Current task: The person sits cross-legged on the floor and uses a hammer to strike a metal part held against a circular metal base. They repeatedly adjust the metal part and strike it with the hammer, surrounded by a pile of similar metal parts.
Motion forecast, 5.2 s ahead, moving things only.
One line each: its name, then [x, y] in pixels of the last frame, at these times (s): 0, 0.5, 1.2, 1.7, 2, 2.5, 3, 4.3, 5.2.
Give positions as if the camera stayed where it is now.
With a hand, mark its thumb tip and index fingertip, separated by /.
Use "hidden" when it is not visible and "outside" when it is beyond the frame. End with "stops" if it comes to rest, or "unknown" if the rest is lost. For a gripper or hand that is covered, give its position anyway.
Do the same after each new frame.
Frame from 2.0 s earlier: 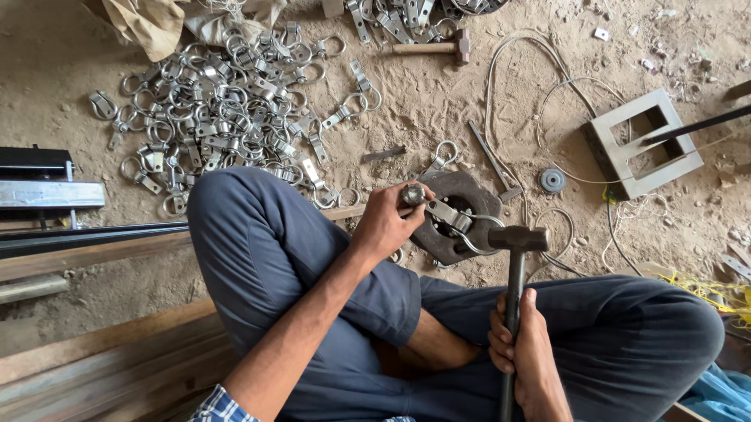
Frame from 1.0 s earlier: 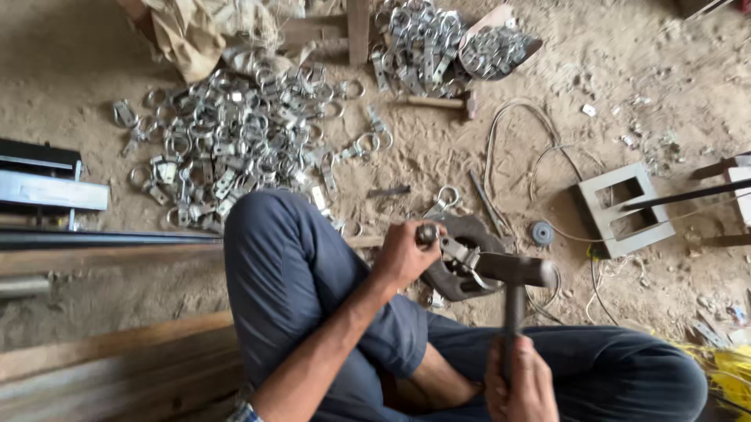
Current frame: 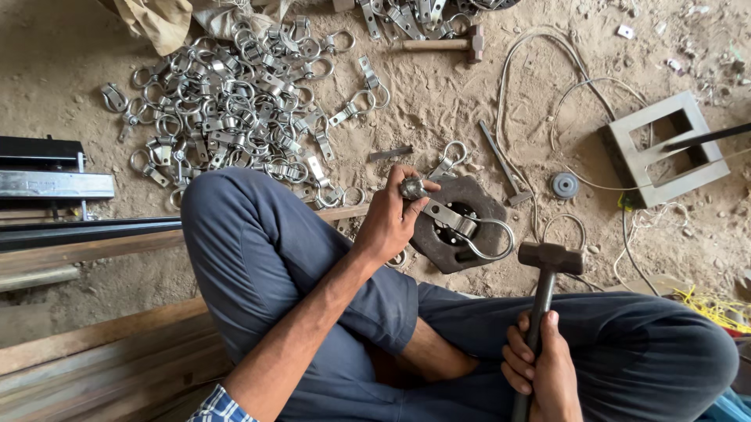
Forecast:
dark steel-handled hammer: [541, 305] [542, 307] [540, 304] [546, 305] [543, 308] [546, 308] [547, 311] [474, 258] [500, 276]
steel punch: [413, 190] [411, 184] [416, 186] [425, 195] [420, 193] [423, 196] [421, 198] [436, 207] [446, 207]
metal strap with ring: [466, 227] [469, 227] [470, 222] [477, 227] [469, 233] [474, 228] [474, 231] [462, 230] [456, 239]
left hand: [426, 195]/[418, 181] [425, 195]/[418, 176] [432, 199]/[429, 181] [437, 208]/[438, 193] [434, 217]/[434, 201] [437, 218]/[444, 199] [438, 221]/[441, 204] [443, 229]/[444, 204] [447, 220]/[446, 204]
right hand: [555, 309]/[522, 326] [556, 310]/[522, 327] [552, 304]/[521, 322] [556, 308]/[526, 327] [553, 314]/[522, 331] [554, 312]/[523, 328] [555, 313]/[524, 331] [478, 276]/[469, 292] [516, 295]/[493, 326]

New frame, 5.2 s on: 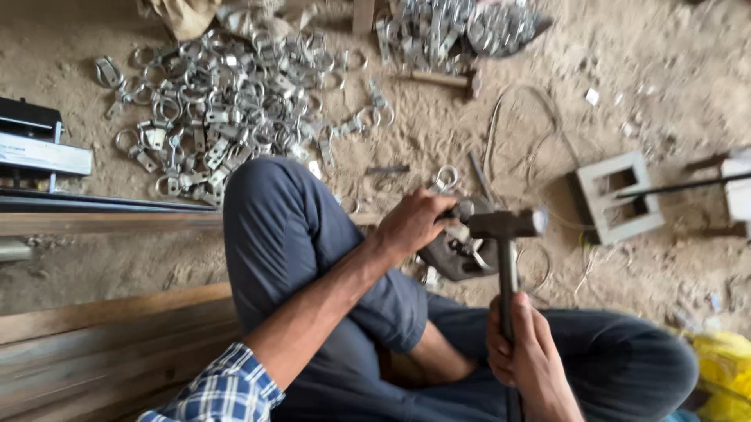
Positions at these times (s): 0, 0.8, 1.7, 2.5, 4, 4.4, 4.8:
dark steel-handled hammer: [508, 279] [528, 326] [695, 341] [561, 315] [542, 313] stops
steel punch: [459, 212] [446, 185] [463, 203] [432, 194] [436, 201] stops
metal strap with ring: [465, 244] [483, 239] stops
left hand: [459, 225]/[459, 210] [460, 203]/[460, 191] [463, 215]/[460, 205] [448, 210]/[448, 197] stops
right hand: [523, 297]/[496, 325] [547, 339]/[508, 354] [667, 339]/[617, 337] [575, 321]/[541, 336] [556, 313]/[522, 329] stops

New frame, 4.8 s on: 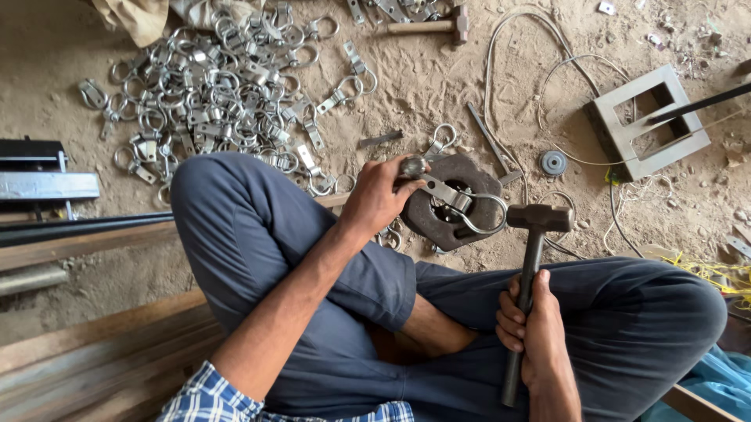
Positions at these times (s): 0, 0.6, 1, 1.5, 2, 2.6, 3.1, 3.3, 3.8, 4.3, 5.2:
dark steel-handled hammer: [529, 272] [639, 261] [521, 277] [531, 282] [529, 277] [528, 275] stops
steel punch: [412, 170] [432, 184] [415, 178] [398, 158] [405, 157] [411, 162] [411, 165] [411, 165] [413, 162] [410, 164] [420, 168]
left hand: [424, 183]/[421, 167] [430, 195]/[434, 182] [425, 188]/[424, 168] [414, 169]/[408, 149] [421, 169]/[414, 149] [426, 176]/[427, 160] [425, 180]/[426, 163] [425, 179]/[426, 163] [429, 174]/[429, 163] [424, 179]/[424, 167] [428, 180]/[423, 164]
right hand: [547, 270]/[513, 292] [598, 316]/[549, 290] [540, 291]/[506, 313] [556, 282]/[515, 304] [552, 276]/[513, 300] [553, 272]/[512, 296] stops

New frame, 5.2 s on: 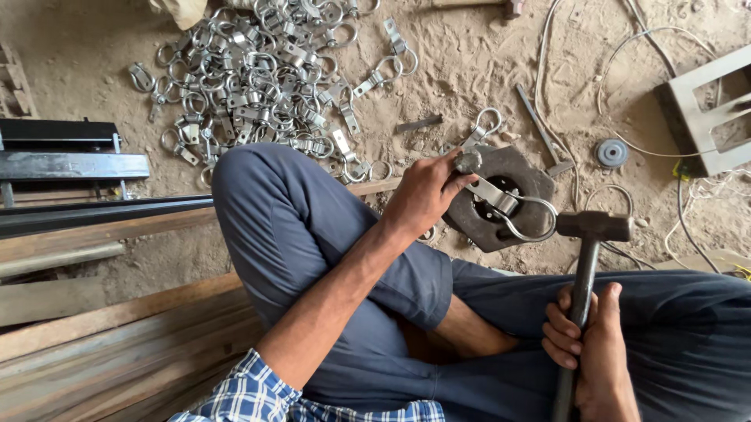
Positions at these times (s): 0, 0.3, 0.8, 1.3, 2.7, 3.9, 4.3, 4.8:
right hand: [618, 280]/[564, 306] [613, 282]/[562, 306] [615, 283]/[562, 305] [616, 284]/[564, 307] [566, 279]/[554, 302] stops

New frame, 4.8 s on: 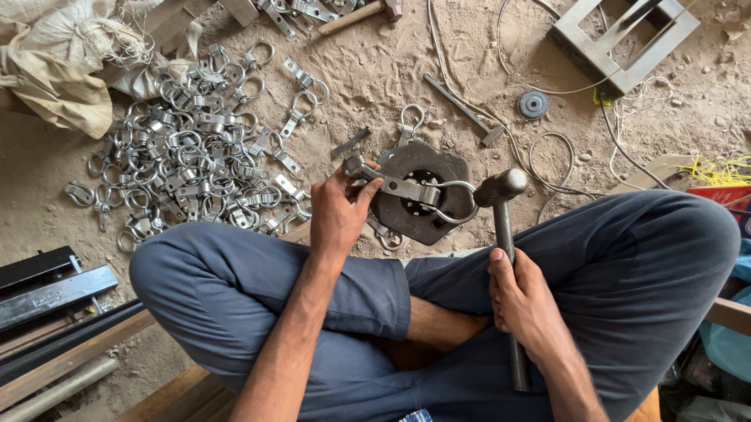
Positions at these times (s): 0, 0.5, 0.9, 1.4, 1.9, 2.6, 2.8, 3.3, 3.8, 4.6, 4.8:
right hand: [495, 249]/[493, 277] [517, 246]/[492, 276] [521, 244]/[492, 275] [519, 243]/[491, 275] [516, 245]/[490, 278] [519, 244]/[492, 278] [520, 246]/[490, 278] [518, 242]/[490, 280] [516, 242]/[490, 278] [527, 244]/[496, 278] [528, 243]/[496, 276]

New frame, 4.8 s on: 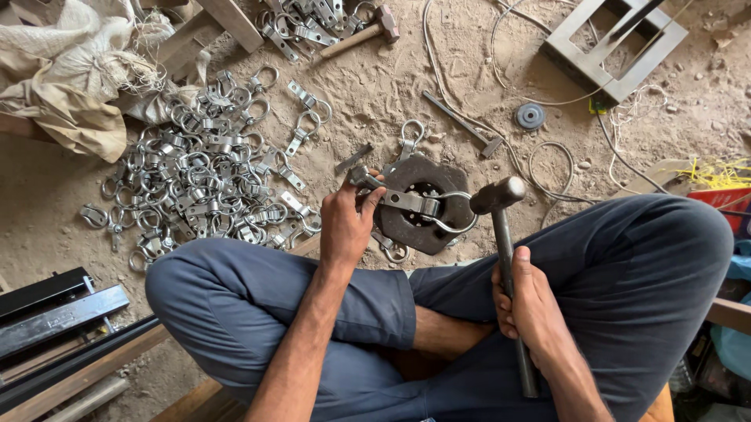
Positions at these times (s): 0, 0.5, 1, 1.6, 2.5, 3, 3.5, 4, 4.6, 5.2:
dark steel-handled hammer: [505, 254] [506, 253] [494, 255] [462, 240] [523, 264] [491, 265] [432, 224] [524, 266] [573, 215] [521, 230]
steel punch: [363, 178] [363, 179] [381, 179] [397, 186] [358, 199] [376, 196] [389, 196] [367, 186] [324, 180] [338, 189]
metal strap with ring: [428, 206] [430, 205] [424, 209] [424, 220] [422, 219] [422, 213] [443, 217] [422, 215] stops
left hand: [383, 189]/[376, 174] [384, 192]/[376, 175] [393, 189]/[385, 174] [401, 199]/[388, 181] [381, 205]/[374, 195] [392, 205]/[379, 183] [405, 205]/[390, 181] [386, 194]/[380, 187] [336, 182]/[332, 169] [351, 190]/[353, 187]
right hand: [524, 248]/[494, 282] [525, 248]/[496, 282] [503, 256]/[489, 289] [470, 263]/[457, 291] [535, 265]/[509, 296] [510, 266]/[490, 303] [455, 266]/[459, 274] [549, 270]/[507, 285] [569, 212]/[546, 211] [523, 203]/[502, 213]

